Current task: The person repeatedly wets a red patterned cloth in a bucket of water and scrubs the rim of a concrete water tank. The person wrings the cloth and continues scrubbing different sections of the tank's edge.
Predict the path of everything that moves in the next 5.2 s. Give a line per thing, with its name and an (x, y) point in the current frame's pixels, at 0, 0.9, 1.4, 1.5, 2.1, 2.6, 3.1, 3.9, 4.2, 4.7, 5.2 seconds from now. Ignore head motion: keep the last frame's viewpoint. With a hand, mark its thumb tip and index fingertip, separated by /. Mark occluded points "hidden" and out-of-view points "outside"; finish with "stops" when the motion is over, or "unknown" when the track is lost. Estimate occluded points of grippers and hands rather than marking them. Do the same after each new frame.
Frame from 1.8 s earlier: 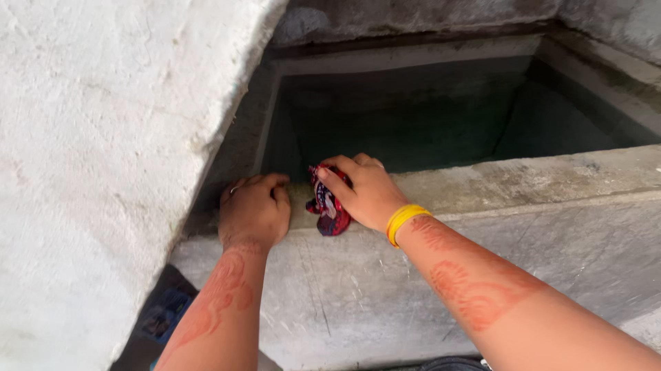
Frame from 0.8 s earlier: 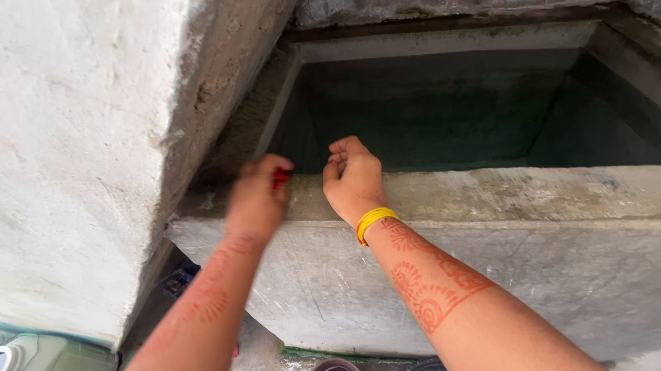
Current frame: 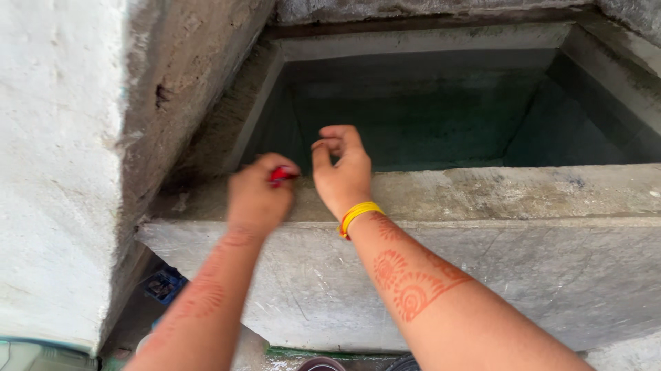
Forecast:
red patterned cloth: (280, 175) (267, 187) (259, 194) (269, 205) (321, 323) (335, 343) (338, 342) (341, 340) (341, 326) (336, 331) (340, 340)
left hand: (292, 176)/(294, 164) (329, 175)/(324, 162) (263, 196)/(264, 178) (275, 209)/(276, 188) (309, 338)/(316, 300) (330, 340)/(331, 338) (328, 338)/(328, 329) (338, 343)/(337, 324) (331, 345)/(334, 330) (327, 353)/(324, 332) (335, 350)/(333, 346)
right hand: (320, 143)/(324, 130) (296, 141)/(306, 137) (276, 193)/(298, 170) (268, 209)/(282, 191) (327, 326)/(331, 320) (347, 347)/(342, 333) (350, 355)/(349, 336) (345, 350)/(351, 334) (355, 357)/(341, 334) (345, 351)/(336, 333) (346, 358)/(338, 352)

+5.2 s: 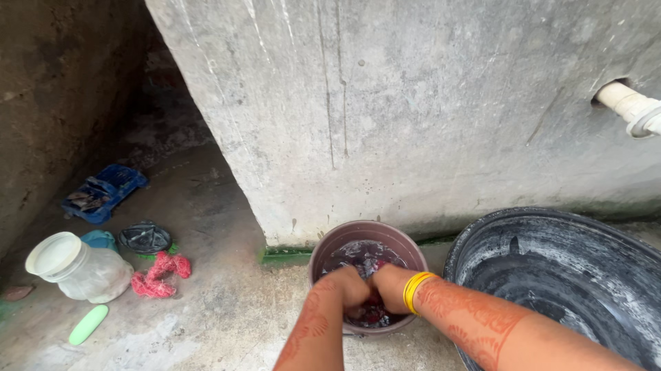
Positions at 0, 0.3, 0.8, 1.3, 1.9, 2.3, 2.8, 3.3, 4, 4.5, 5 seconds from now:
red patterned cloth: (375, 280) (376, 283) (381, 272) (385, 259) (366, 253) (384, 253) (360, 234) (377, 233) (413, 232) (507, 31) hidden
left hand: (370, 293)/(364, 292) (370, 295)/(367, 290) (369, 270)/(374, 266) (399, 287)/(383, 262) (365, 242)/(362, 226) (382, 215)/(388, 216) (368, 216)/(365, 238) (363, 222)/(366, 246) (398, 191)/(389, 225) (465, 56)/(424, 43) unknown
right hand: (389, 303)/(374, 297) (385, 286)/(378, 284) (386, 286)/(380, 268) (385, 252)/(380, 248) (392, 254)/(386, 240) (389, 215)/(367, 237) (374, 208)/(367, 236) (370, 214)/(378, 237) (405, 190)/(420, 198) outside unknown

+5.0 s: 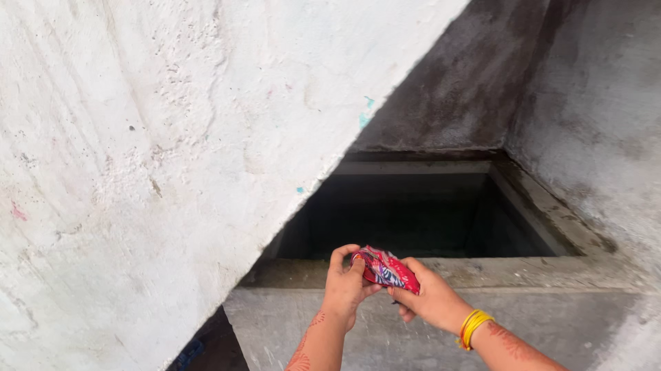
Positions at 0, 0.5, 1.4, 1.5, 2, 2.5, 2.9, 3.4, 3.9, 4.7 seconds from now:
red patterned cloth: (386, 270) (386, 266) (352, 233) (357, 234) (369, 272) (363, 231) (395, 223) (393, 221) (377, 231) hidden
left hand: (361, 259)/(359, 249) (381, 260)/(361, 231) (342, 229)/(334, 234) (342, 228)/(335, 238) (341, 226)/(334, 238) (345, 224)/(338, 237) (343, 224)/(337, 236) (343, 223)/(337, 236) (342, 225)/(335, 236) (338, 224)/(335, 236)
right hand: (386, 288)/(388, 272) (391, 282)/(393, 241) (354, 233)/(348, 226) (356, 237)/(353, 229) (351, 226)/(356, 220) (360, 226)/(365, 224) (388, 218)/(394, 215) (384, 223)/(390, 220) (372, 233)/(374, 228) (388, 231)/(395, 229)

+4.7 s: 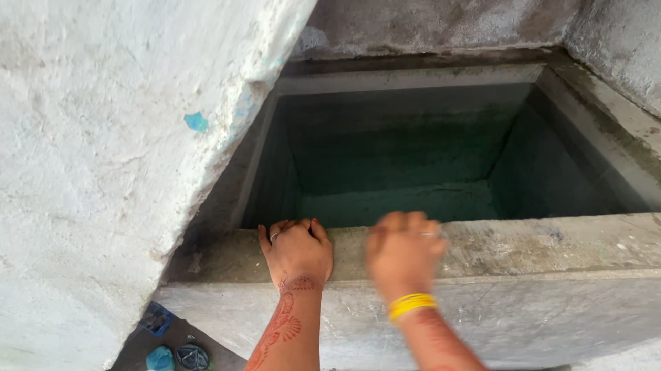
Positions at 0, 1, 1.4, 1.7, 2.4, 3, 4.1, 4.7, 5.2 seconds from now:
red patterned cloth: hidden (355, 240) (331, 232) (245, 235) (292, 221) (295, 224) (280, 220) (286, 222) (318, 233)
left hand: (313, 221)/(313, 234) (367, 240)/(350, 223) (338, 236)/(323, 223) (262, 233)/(247, 221) (297, 230)/(294, 219) (307, 234)/(302, 224) (292, 226)/(288, 214) (298, 220)/(292, 208) (319, 238)/(320, 221)
right hand: (378, 232)/(387, 230) (395, 221)/(403, 212) (392, 219)/(414, 200) (393, 221)/(417, 196) (393, 218)/(411, 214) (394, 218)/(409, 215) (392, 221)/(407, 220) stops

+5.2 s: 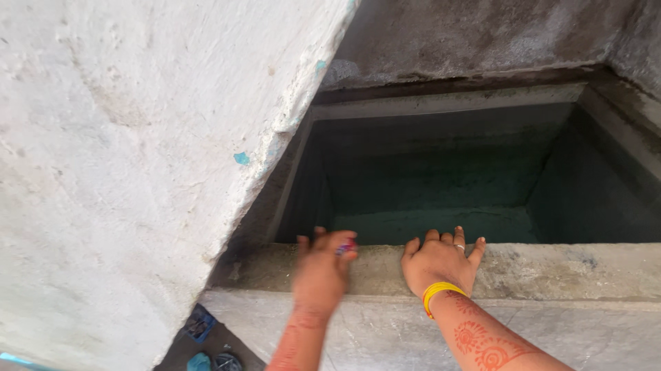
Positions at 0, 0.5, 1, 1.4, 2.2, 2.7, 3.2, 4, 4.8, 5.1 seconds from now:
red patterned cloth: (346, 246) (396, 239) (336, 240) (271, 261) (313, 253) (339, 255) (374, 273) hidden hidden (422, 239)
left hand: (347, 251)/(348, 235) (399, 246)/(395, 230) (347, 242)/(337, 233) (283, 264)/(274, 252) (318, 256)/(314, 244) (342, 260)/(342, 250) (312, 225)/(309, 218) (308, 237)/(310, 240) (314, 237)/(312, 242) (320, 235)/(314, 244)
right hand: (418, 239)/(432, 241) (416, 240)/(431, 240) (416, 236)/(430, 234) (417, 239)/(430, 236) (419, 237)/(429, 241) (419, 238)/(426, 244) (418, 236)/(427, 242) (364, 256)/(364, 242) (334, 258)/(344, 243) (408, 244)/(418, 229)

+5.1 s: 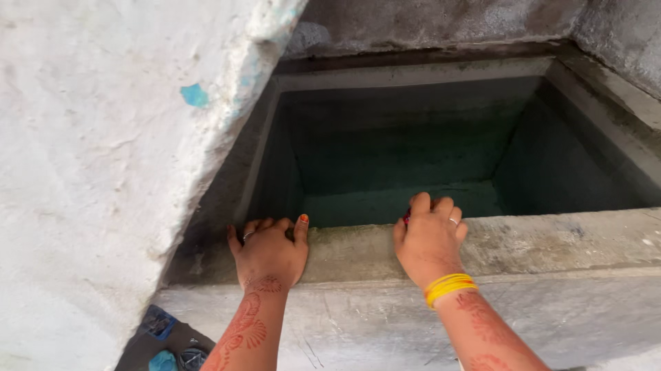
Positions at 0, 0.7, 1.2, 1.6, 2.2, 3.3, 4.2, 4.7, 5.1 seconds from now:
red patterned cloth: (407, 216) hidden hidden hidden hidden hidden hidden hidden (385, 228)
right hand: (394, 223)/(403, 207) (346, 214)/(350, 206) (399, 213)/(412, 196) (363, 233)/(364, 211) (392, 233)/(394, 212) (405, 237)/(408, 221) (333, 237)/(334, 221) (371, 229)/(363, 215) (383, 234)/(384, 222)

